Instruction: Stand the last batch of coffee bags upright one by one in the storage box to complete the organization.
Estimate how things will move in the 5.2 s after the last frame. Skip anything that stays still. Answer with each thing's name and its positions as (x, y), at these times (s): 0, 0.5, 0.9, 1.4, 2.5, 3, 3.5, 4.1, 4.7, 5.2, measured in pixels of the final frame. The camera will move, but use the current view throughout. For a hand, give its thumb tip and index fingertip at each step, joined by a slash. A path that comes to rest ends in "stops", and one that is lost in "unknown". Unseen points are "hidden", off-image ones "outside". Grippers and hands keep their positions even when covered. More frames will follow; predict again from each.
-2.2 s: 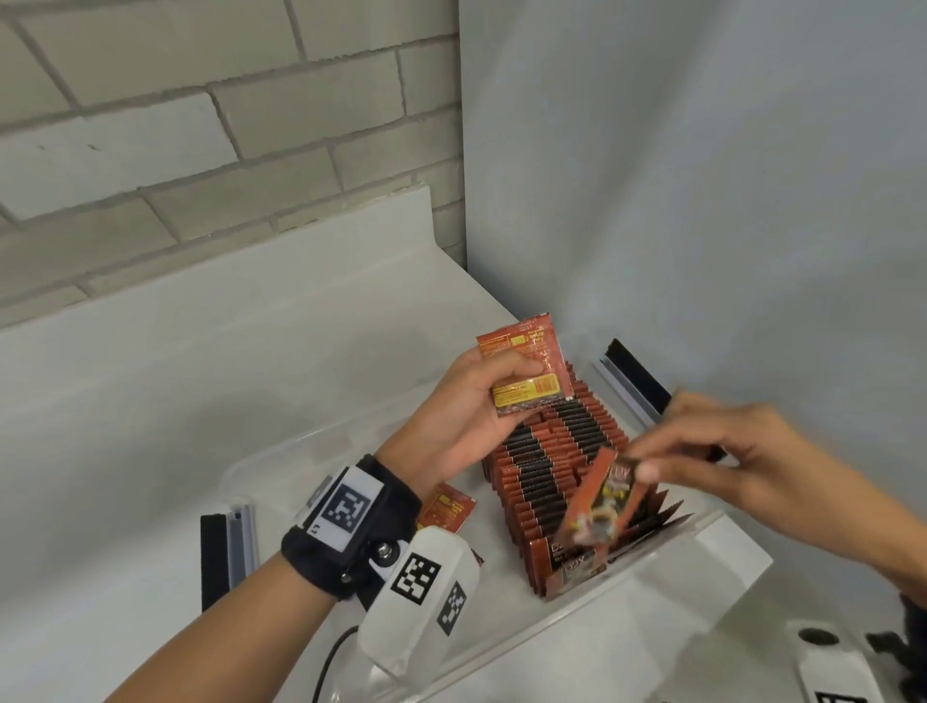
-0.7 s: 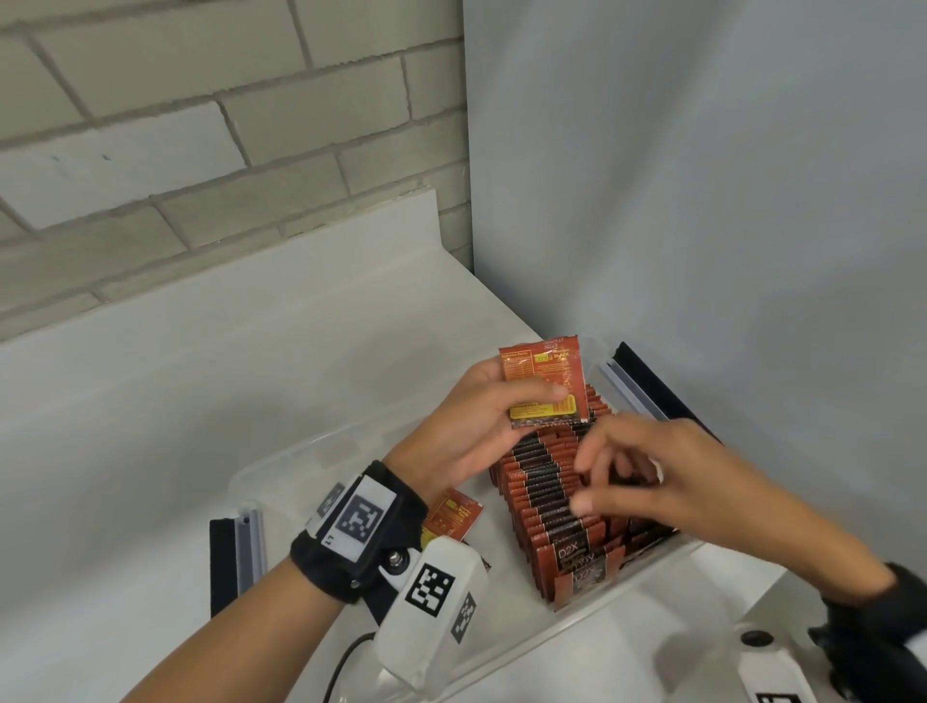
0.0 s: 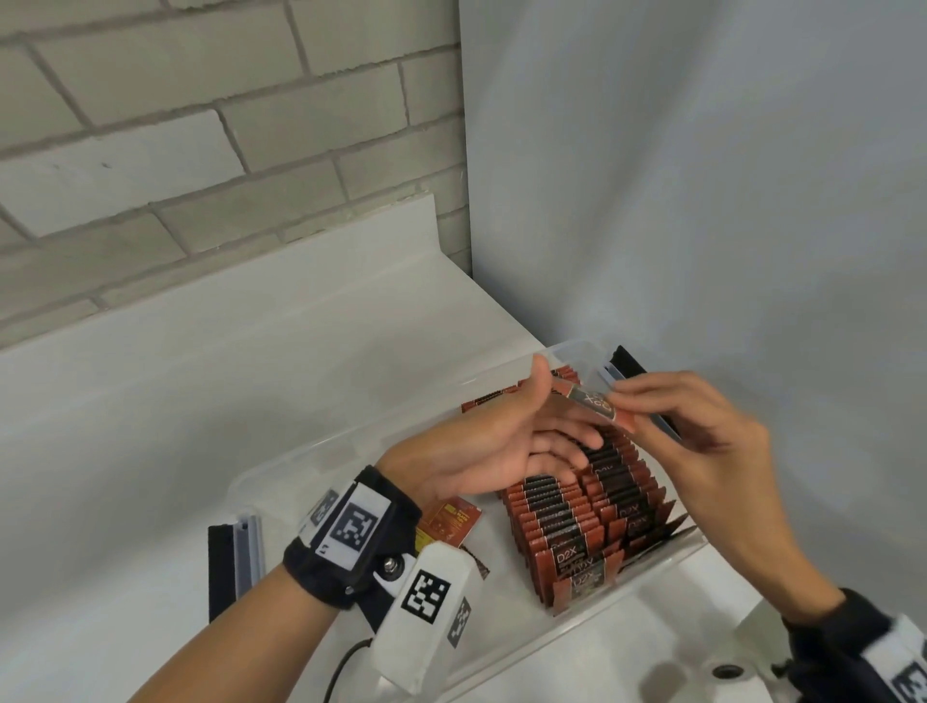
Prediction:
red coffee sachet: (588, 401) (573, 396) (601, 409) (589, 585) hidden hidden hidden hidden hidden hidden
red coffee sachet: hidden hidden hidden hidden hidden hidden hidden (536, 442) (575, 375) (560, 394)
red coffee sachet: (448, 523) (448, 523) (448, 523) (448, 523) (418, 569) (393, 660) (381, 601) (509, 479) (505, 376) (535, 383)
left hand: (563, 354)/(615, 410) (568, 393)/(580, 380) (567, 421)/(570, 400) (530, 476)/(563, 564) (430, 558)/(440, 509) (410, 635)/(426, 593) (413, 569)/(433, 530) (525, 477)/(542, 434) (562, 400)/(574, 365) (576, 393)/(586, 340)
right hand: (620, 422)/(609, 400) (627, 399)/(619, 362) (647, 441)/(642, 425) (591, 569)/(584, 566) (455, 549)/(434, 499) (441, 640)/(432, 557) (424, 582)/(421, 554) (555, 440)/(544, 414) (607, 407)/(607, 378) (573, 435)/(583, 399)

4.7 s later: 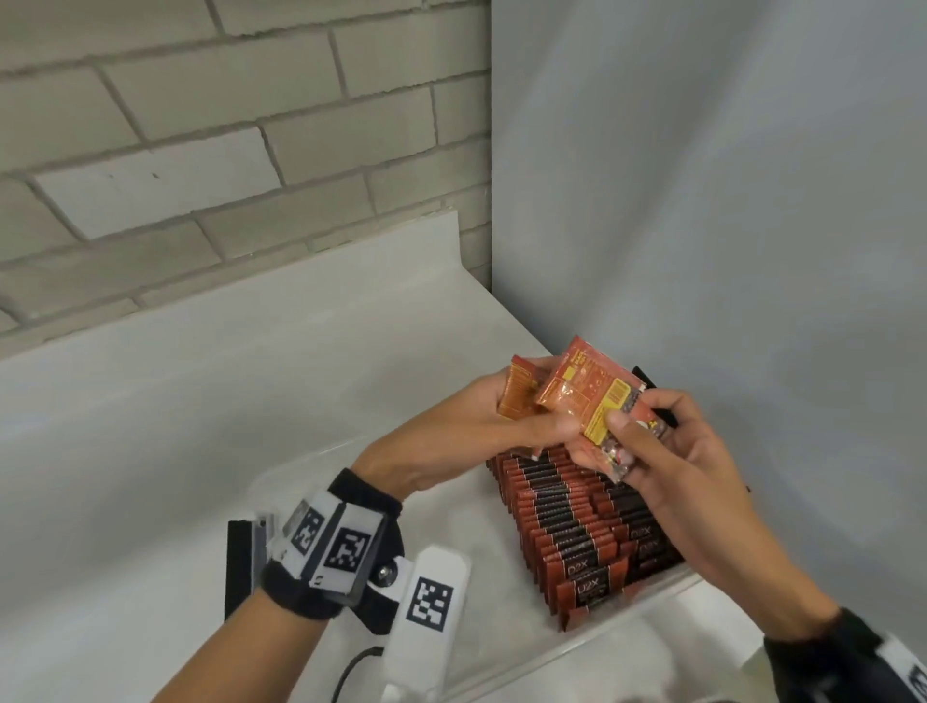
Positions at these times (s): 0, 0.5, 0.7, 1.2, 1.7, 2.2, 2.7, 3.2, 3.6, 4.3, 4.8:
red coffee sachet: (591, 393) (575, 411) (575, 411) (587, 435) (593, 458) (588, 475) (585, 426) (587, 439) (580, 413) (605, 517) (593, 602)
red coffee sachet: hidden hidden hidden hidden hidden hidden (540, 447) (540, 462) (530, 415) (531, 397) (544, 400)
red coffee sachet: (523, 391) (551, 399) (550, 389) (552, 416) (555, 449) (561, 454) hidden hidden hidden hidden hidden
left hand: (577, 417)/(590, 383) (591, 411)/(603, 359) (593, 412)/(603, 351) (616, 436)/(613, 385) (607, 439)/(635, 415) (604, 425)/(609, 408) (585, 416)/(608, 412) (587, 397)/(607, 415) (564, 391)/(576, 368) (547, 380)/(561, 355) (565, 405)/(584, 383)
right hand: (621, 427)/(622, 398) (586, 452)/(597, 418) (572, 456)/(602, 422) (526, 532)/(538, 403) (546, 503)/(571, 383) (537, 522)/(563, 382) (629, 429)/(615, 376) (623, 446)/(606, 432) (619, 446)/(617, 397) (646, 501)/(627, 491) (608, 600)/(607, 596)

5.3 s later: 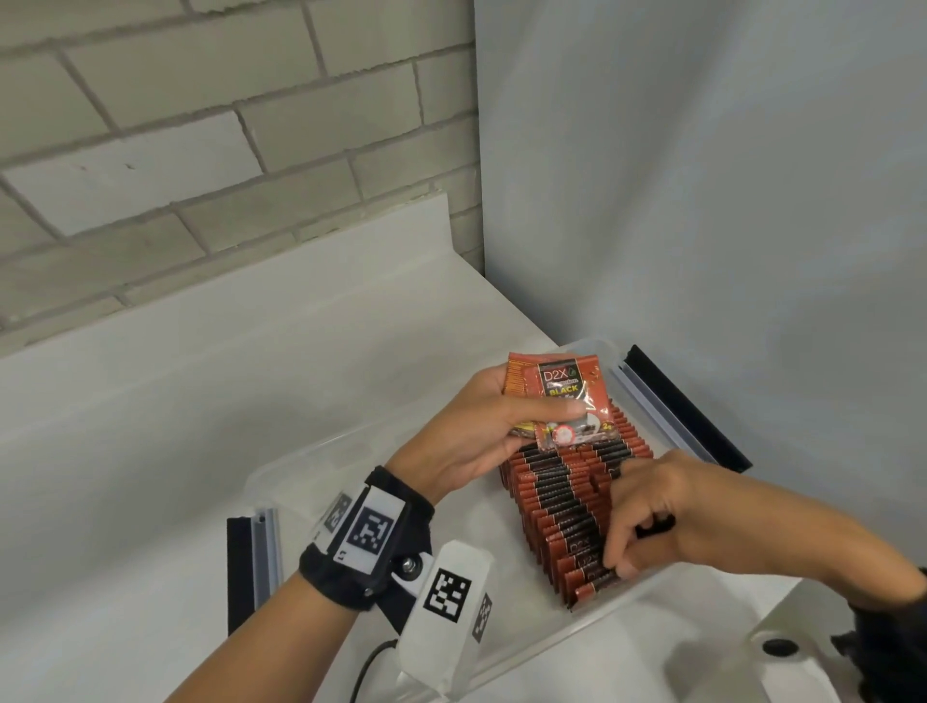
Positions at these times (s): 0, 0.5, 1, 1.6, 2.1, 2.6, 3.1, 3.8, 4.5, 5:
red coffee sachet: (568, 399) (584, 423) (640, 493) (617, 570) (608, 584) (603, 560) (608, 569) stops
red coffee sachet: (527, 388) (539, 397) (546, 408) (545, 404) (541, 403) (549, 405) (575, 424) (598, 395) (670, 537) hidden
left hand: (581, 412)/(585, 383) (594, 434)/(597, 379) (568, 362)/(586, 373) (560, 379)/(568, 367) (559, 383)/(563, 368) (566, 393)/(574, 376) (597, 410)/(600, 379) (577, 391)/(582, 379) (532, 435)/(587, 500) (546, 464)/(584, 530)
right hand: (607, 577)/(609, 584) (630, 389)/(620, 364) (653, 443)/(642, 442) (631, 550)/(620, 554) (615, 563)/(602, 574) (630, 533)/(614, 537) (604, 407)/(598, 386) (630, 448)/(629, 380) (670, 518)/(660, 536) (645, 564)/(579, 515)

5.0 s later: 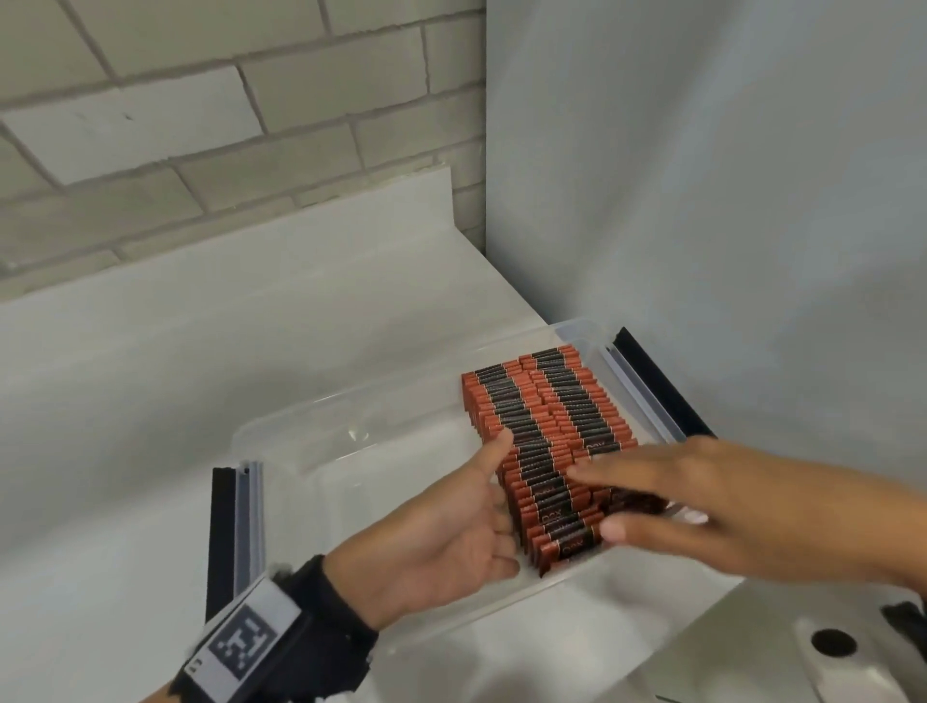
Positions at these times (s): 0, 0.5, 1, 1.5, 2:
left hand: (521, 436)/(554, 502) (528, 439)/(576, 520) (498, 417)/(525, 470) (473, 362)/(532, 412) (510, 429)/(564, 526)
right hand: (601, 531)/(547, 485) (572, 578)/(563, 578) (564, 538)/(523, 443) (586, 414)/(549, 362) (746, 571)/(665, 425)

